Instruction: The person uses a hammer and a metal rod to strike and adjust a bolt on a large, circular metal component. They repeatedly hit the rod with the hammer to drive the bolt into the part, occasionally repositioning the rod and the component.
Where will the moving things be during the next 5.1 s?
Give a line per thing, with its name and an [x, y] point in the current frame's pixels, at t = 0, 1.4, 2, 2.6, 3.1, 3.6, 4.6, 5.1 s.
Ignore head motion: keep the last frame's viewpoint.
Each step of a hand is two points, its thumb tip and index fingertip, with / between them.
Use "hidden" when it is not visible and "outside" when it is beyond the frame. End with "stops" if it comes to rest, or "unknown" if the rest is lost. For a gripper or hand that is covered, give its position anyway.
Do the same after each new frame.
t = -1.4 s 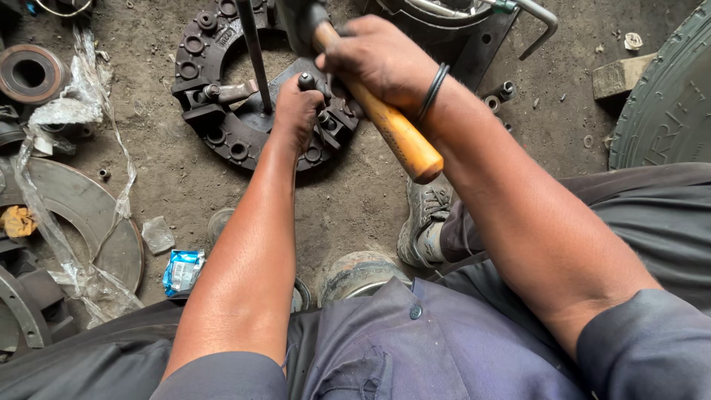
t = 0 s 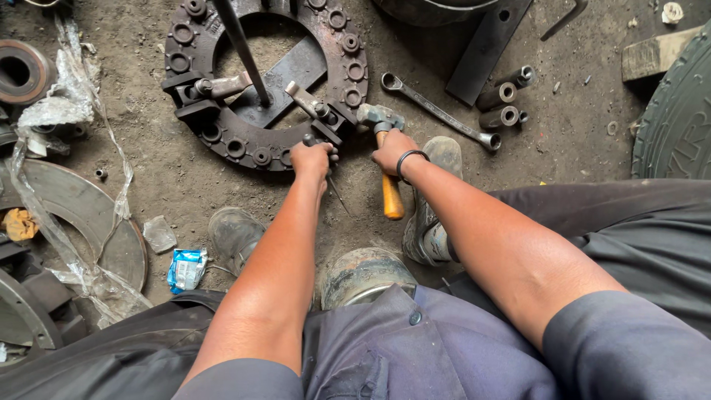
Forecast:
black-handled screwdriver: [330, 180] [338, 181] [325, 150] [358, 167] [350, 177] [352, 163] [366, 136] [365, 137]
left hand: [331, 145]/[330, 145] [318, 129]/[319, 133] [324, 145]/[318, 132] [324, 147]/[320, 130] [322, 146]/[320, 135] [323, 143]/[321, 139] [319, 138]/[314, 138] [333, 141]/[333, 142]
right hand: [377, 156]/[391, 146] [331, 172]/[332, 172] [348, 150]/[336, 153] [349, 159]/[352, 170] [344, 161]/[342, 175] [343, 155]/[346, 169] [361, 138]/[368, 144] [345, 141]/[346, 139]

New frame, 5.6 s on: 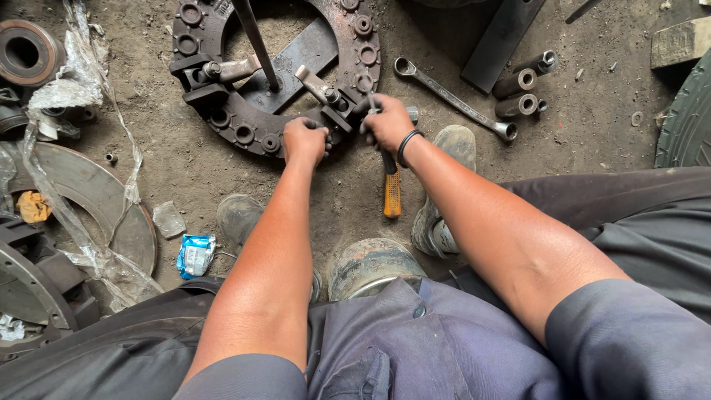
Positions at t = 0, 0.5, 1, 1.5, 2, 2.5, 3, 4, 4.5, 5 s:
black-handled screwdriver: [378, 124] [387, 96] [376, 94] [376, 93] [378, 91] [397, 70] [422, 55] [387, 89] [378, 90] [410, 65]
metal release lever: [320, 88] [320, 88] [320, 88] [320, 88] [320, 88] [320, 88] [320, 88] [333, 99] [344, 98] [351, 65]
small steel pivot pin: hidden hidden hidden hidden hidden [373, 90] [392, 62] hidden hidden hidden
left hand: [324, 133]/[324, 134] [336, 128]/[330, 124] [322, 125]/[322, 127] [342, 119]/[337, 137] [351, 124]/[337, 132] [356, 124]/[341, 130] [353, 125]/[337, 139] [318, 73]/[325, 76] [328, 73]/[342, 79] [330, 19]/[340, 33]
right hand: [368, 123]/[360, 113] [374, 98]/[370, 91] [371, 100]/[362, 93] [364, 100]/[362, 90] [360, 92]/[364, 96] [382, 74]/[386, 77] [410, 41]/[409, 49] [363, 83]/[365, 76] [353, 82]/[354, 86] [397, 69]/[400, 79]

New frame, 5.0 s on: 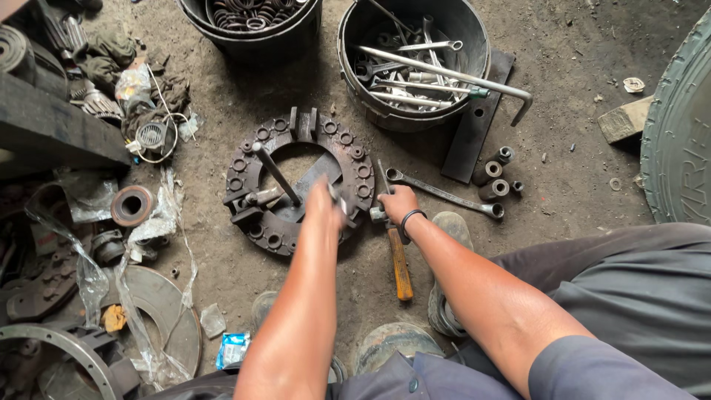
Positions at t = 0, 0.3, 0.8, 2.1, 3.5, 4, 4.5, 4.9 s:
black-handled screwdriver: [389, 191] [388, 190] [389, 208] [402, 213] [381, 201] [325, 135] [311, 232] [313, 230]
metal release lever: [338, 202] [338, 202] [338, 199] [357, 213] [344, 193] [312, 138] hidden hidden
left hand: [322, 174]/[331, 179] [201, 6]/[230, 31] [337, 190]/[331, 191] [328, 190]/[327, 197] [322, 205]/[331, 217] [314, 192]/[325, 203] [325, 229]/[323, 235] [325, 227]/[321, 234]
right hand: [379, 195]/[383, 201] [378, 196]/[382, 203] [379, 211]/[383, 216] [389, 193]/[385, 209] [356, 183]/[361, 194] [308, 125]/[310, 128] [368, 234]/[354, 221] [355, 242]/[346, 219]

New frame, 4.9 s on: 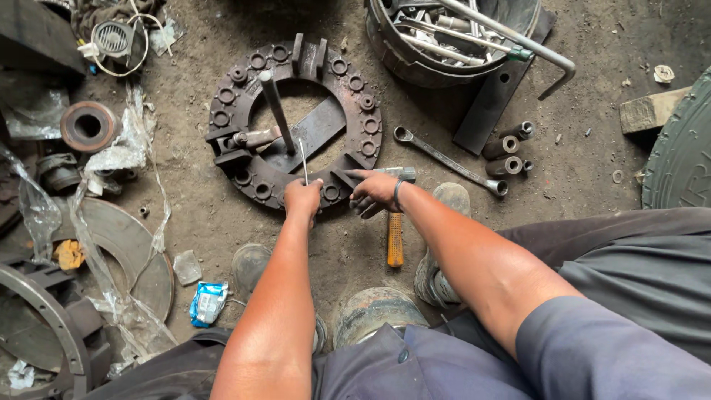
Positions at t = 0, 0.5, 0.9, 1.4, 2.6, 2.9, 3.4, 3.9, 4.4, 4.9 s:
black-handled screwdriver: [307, 181] [306, 182] [306, 182] [307, 184] [326, 169] [369, 160] [360, 184] [366, 179] [367, 180] [381, 163]
left hand: [320, 179]/[314, 186] [320, 179]/[315, 188] [320, 181]/[314, 189] [321, 183]/[314, 192] [335, 168]/[330, 178] [347, 158]/[342, 159] [260, 159]/[221, 129] [249, 164]/[222, 124] [249, 163]/[221, 129] [250, 164]/[229, 144]
right hand: [354, 198]/[344, 172] [352, 198]/[342, 170] [355, 197]/[339, 173] [355, 193]/[344, 175] [345, 199]/[355, 190] [372, 174]/[371, 174] [341, 189]/[355, 199] [350, 184]/[359, 195] [351, 183]/[357, 194] [367, 162]/[380, 169]

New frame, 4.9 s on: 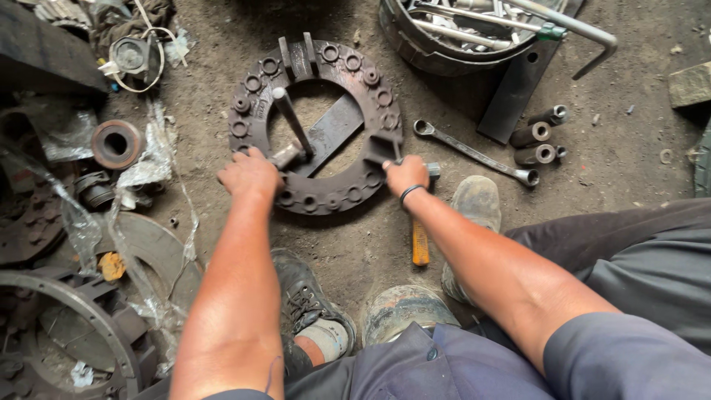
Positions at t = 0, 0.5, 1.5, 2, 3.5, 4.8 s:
black-handled screwdriver: [400, 164] [378, 108] [363, 190] [368, 178] [355, 190] [400, 165]
large ring-shaped metal pressure plate: [315, 126] [296, 125] [305, 126] [305, 124] [282, 136] [301, 151]
upright metal rod on flat base: [311, 152] [311, 152] [311, 152] [311, 152] [311, 152] [325, 147]
left hand: [269, 172]/[248, 154] [295, 200]/[271, 190] [298, 192]/[293, 194] [314, 188]/[299, 197] [260, 199]/[263, 213] [317, 182]/[308, 183]
right hand: [385, 164]/[399, 170] [372, 124]/[367, 113] [354, 193]/[352, 199] [359, 183]/[357, 191] [340, 204]/[362, 181] [390, 173]/[402, 169]

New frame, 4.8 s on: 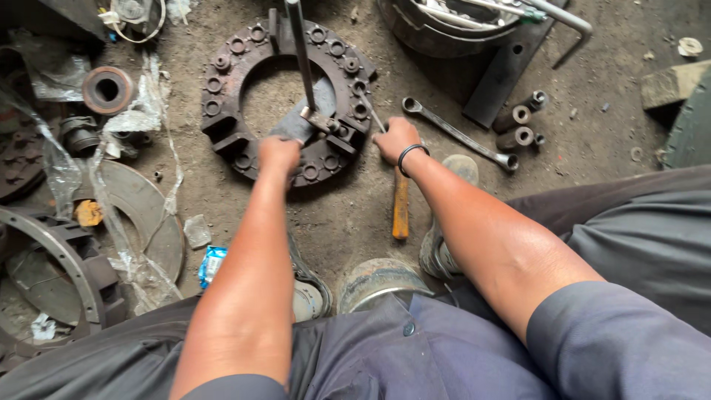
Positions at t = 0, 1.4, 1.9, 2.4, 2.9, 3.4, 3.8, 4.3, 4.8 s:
black-handled screwdriver: [383, 130] [375, 170] [379, 172] [378, 172] [377, 171] [380, 166] [386, 140] [373, 140] [381, 169]
left hand: [301, 140]/[292, 142] [332, 150]/[333, 149] [329, 150]/[325, 149] [337, 153]/[330, 151] [334, 150]/[333, 153] [335, 151]/[329, 154] [334, 149]/[328, 155] [338, 154]/[330, 154] [337, 155]/[328, 151]
right hand: [373, 137]/[385, 135] [374, 179]/[379, 180] [378, 179]/[382, 180] [376, 178]/[380, 181] [376, 179]/[380, 181] [380, 174]/[382, 176] [388, 140]/[385, 130] [371, 151]/[369, 144] [385, 177]/[384, 179]

